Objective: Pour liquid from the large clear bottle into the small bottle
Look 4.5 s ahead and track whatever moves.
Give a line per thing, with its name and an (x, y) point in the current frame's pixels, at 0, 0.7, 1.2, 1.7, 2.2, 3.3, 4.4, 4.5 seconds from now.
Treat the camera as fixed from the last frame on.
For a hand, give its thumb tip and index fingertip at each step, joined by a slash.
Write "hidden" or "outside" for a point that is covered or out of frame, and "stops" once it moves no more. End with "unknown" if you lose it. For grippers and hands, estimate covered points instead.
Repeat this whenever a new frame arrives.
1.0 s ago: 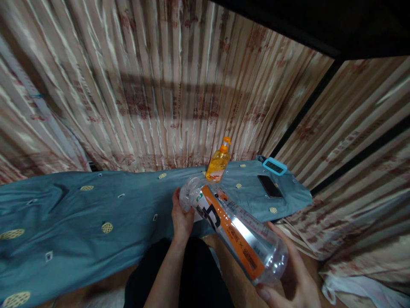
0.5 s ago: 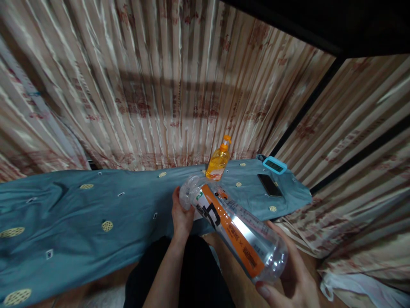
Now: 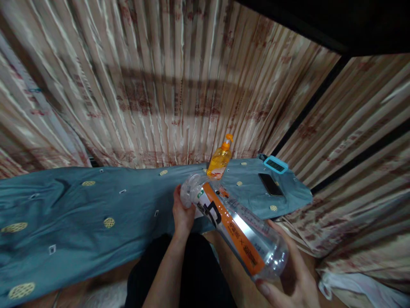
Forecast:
right hand: (258, 265)/(269, 226) (257, 264)/(268, 225) (258, 262)/(269, 223) (258, 262)/(270, 222) (255, 260)/(268, 221) (254, 261)/(268, 221) (256, 259)/(270, 219) (256, 258)/(272, 217)

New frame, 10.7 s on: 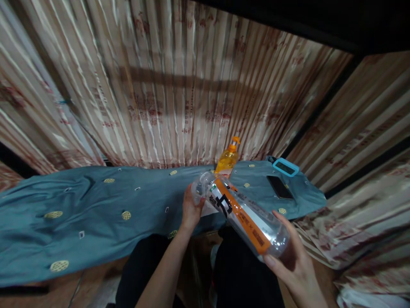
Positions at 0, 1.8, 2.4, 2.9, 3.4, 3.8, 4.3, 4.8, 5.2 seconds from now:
large clear bottle with orange label: (245, 217) (261, 233) (260, 233) stops
right hand: (261, 246)/(271, 215) (292, 274)/(295, 234) (278, 274)/(287, 230) (276, 274)/(285, 232) unknown

